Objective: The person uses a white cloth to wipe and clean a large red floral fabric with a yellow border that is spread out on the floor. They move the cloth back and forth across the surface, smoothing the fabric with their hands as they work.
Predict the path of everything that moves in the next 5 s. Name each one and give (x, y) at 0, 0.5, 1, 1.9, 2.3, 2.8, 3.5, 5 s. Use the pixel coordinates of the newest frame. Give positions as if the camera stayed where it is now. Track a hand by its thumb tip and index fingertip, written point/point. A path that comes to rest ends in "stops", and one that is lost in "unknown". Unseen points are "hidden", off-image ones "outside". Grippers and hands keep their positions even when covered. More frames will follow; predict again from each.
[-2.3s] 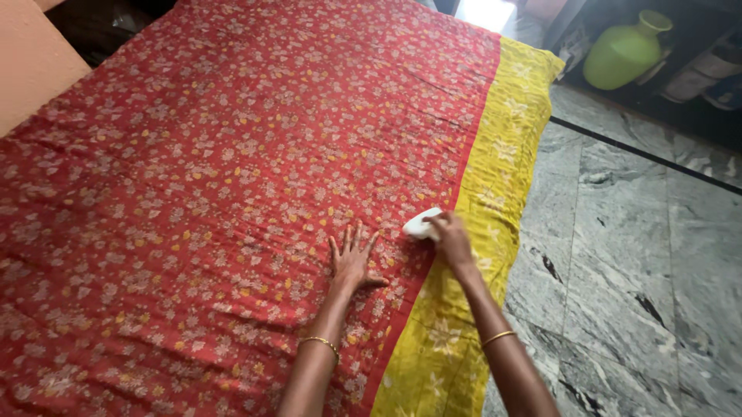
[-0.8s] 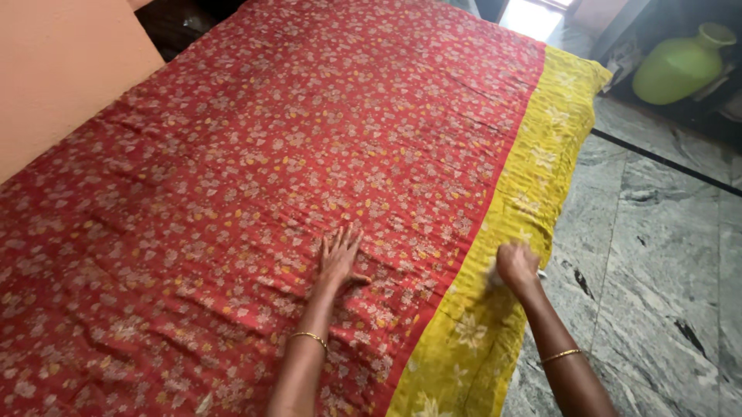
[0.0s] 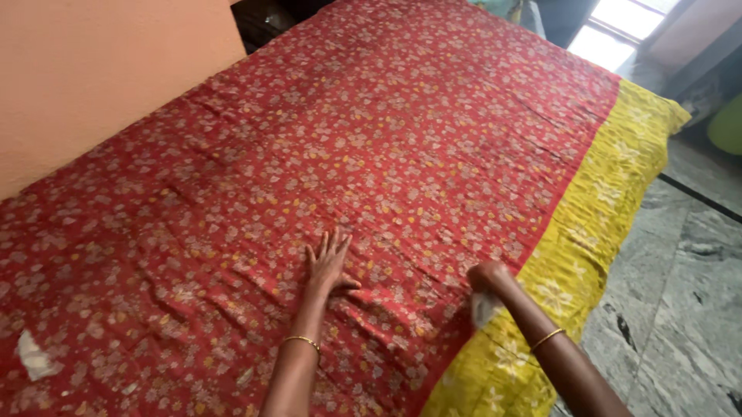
white wiping cloth: (483, 307) (375, 221) (411, 292) (351, 291) (306, 206) (282, 314) (253, 225) (168, 283)
left hand: (360, 294)/(349, 233) (331, 284)/(316, 235) (303, 295)/(285, 240) (270, 301)/(245, 245) (255, 303)/(226, 252) (251, 304)/(210, 257) (232, 303)/(206, 260) (170, 299)/(136, 271)
right hand: (475, 286)/(467, 285) (390, 222)/(379, 211) (399, 271)/(384, 266) (357, 286)/(340, 288) (322, 206)/(312, 195) (289, 299)/(274, 309) (265, 232)/(252, 223) (187, 285)/(164, 286)

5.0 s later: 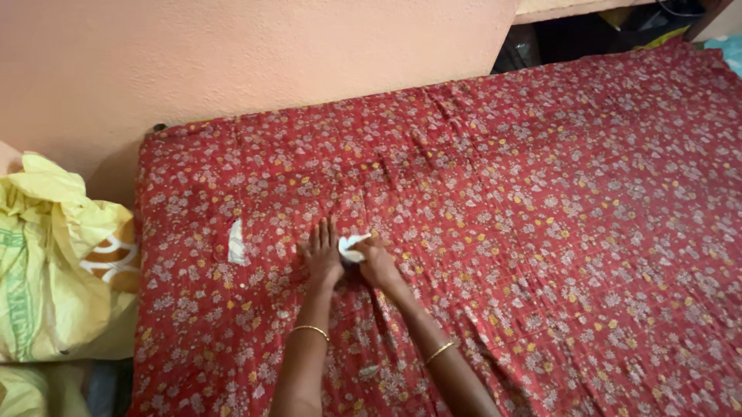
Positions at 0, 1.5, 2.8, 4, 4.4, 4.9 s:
white wiping cloth: (352, 247) (351, 225) (346, 258) (547, 405) (529, 332) (566, 414)
left hand: (337, 257)/(329, 219) (302, 245)/(292, 245) (280, 250)/(265, 246) (460, 341)/(463, 284) (470, 355)/(488, 297) (475, 368)/(489, 309)
right hand: (364, 258)/(348, 247) (354, 247)/(345, 226) (362, 268)/(345, 261) (564, 399)/(547, 394) (547, 349)/(533, 330) (568, 402)/(558, 387)

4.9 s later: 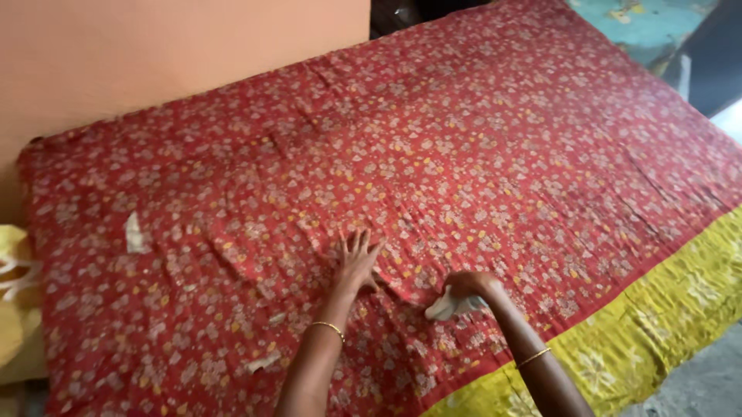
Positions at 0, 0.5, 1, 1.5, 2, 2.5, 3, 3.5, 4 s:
white wiping cloth: (448, 306) (405, 271) (413, 314) (371, 237) (393, 299) (341, 231) (323, 308) (310, 218) (236, 282)
left hand: (373, 289)/(379, 237) (332, 335)/(337, 284) (322, 368)/(326, 318) (329, 344)/(328, 310) (321, 327)/(321, 303) (293, 289)/(290, 268) (220, 290)/(208, 263) (215, 285)/(213, 269) (185, 278)/(162, 273)
right hand: (447, 295)/(442, 287) (412, 286)/(401, 274) (421, 327)/(410, 315) (386, 240)/(375, 231) (404, 309)/(390, 296) (359, 240)/(348, 223) (333, 307)/(317, 308) (321, 231)/(315, 212) (244, 283)/(239, 270)

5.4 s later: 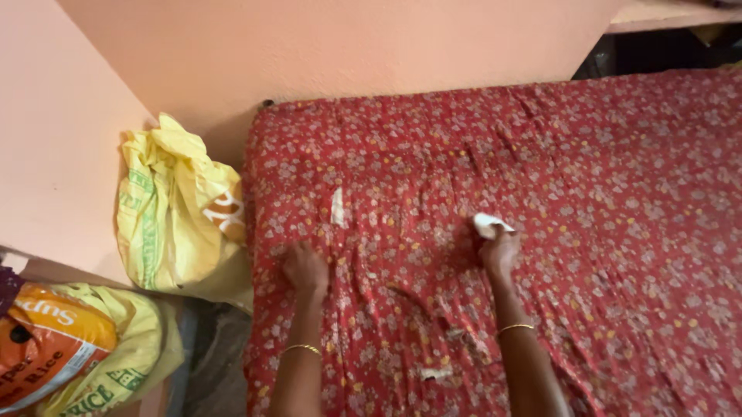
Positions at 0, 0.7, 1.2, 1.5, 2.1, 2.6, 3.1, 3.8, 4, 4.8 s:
white wiping cloth: (489, 226) (408, 206) (365, 227) (339, 239) (360, 263) (409, 270) (475, 342) (469, 314) (482, 349) (509, 321)
left hand: (319, 251)/(300, 237) (294, 242)/(284, 235) (268, 252)/(259, 248) (262, 247)/(257, 244) (339, 244)/(334, 237) (377, 258)/(366, 249) (380, 291)/(384, 264) (444, 312)/(441, 282) (459, 321)/(463, 288) (453, 328)/(457, 287)
right hand: (490, 236)/(493, 219) (418, 217)/(415, 202) (363, 248)/(373, 229) (346, 253)/(341, 233) (377, 274)/(369, 261) (420, 269)/(408, 265) (463, 312)/(463, 303) (485, 321)/(471, 314) (496, 341)/(484, 338) (522, 331)/(519, 322)

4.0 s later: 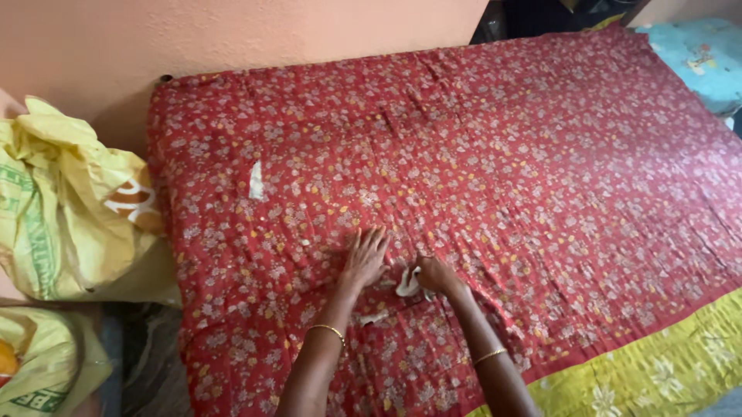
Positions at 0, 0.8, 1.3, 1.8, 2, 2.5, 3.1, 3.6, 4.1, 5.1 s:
white wiping cloth: (409, 283) (430, 254) (470, 245) (504, 312) (510, 267) (509, 317) (483, 291) (506, 349) (479, 293) (437, 276)
left hand: (387, 263)/(387, 233) (383, 271)/(382, 234) (395, 259)/(382, 235) (391, 262)/(384, 234) (392, 262)/(382, 233) (395, 259)/(385, 232) (432, 254)/(428, 251) (453, 319)/(458, 316) (449, 312)/(448, 309) (402, 326)/(405, 264)
right hand: (420, 273)/(411, 273) (441, 260)/(438, 254) (475, 252)/(468, 243) (506, 282)/(494, 280) (526, 265)/(519, 260) (519, 317)/(508, 314) (502, 302)/(480, 289) (515, 331)/(504, 328) (493, 316)/(477, 295) (440, 296)/(437, 278)

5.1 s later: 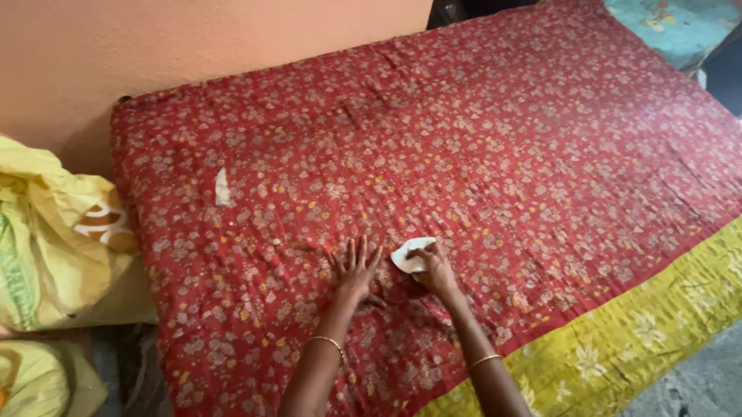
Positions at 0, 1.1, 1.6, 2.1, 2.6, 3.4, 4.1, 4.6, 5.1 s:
white wiping cloth: (410, 255) (364, 275) (329, 214) (287, 234) (254, 237) (245, 219) (285, 209) (372, 280) (405, 229)
left hand: (381, 306)/(378, 247) (318, 275)/(316, 255) (308, 275)/(317, 257) (241, 267)/(231, 248) (220, 261)/(200, 250) (174, 274)/(157, 274) (200, 237)/(192, 234) (317, 246)/(298, 227) (389, 279)/(375, 230)
right hand: (416, 273)/(410, 256) (370, 270)/(355, 269) (341, 223)/(330, 210) (299, 233)/(291, 228) (268, 247)/(255, 238) (260, 237)/(251, 221) (297, 217)/(287, 204) (386, 267)/(370, 268) (417, 243)/(404, 228)

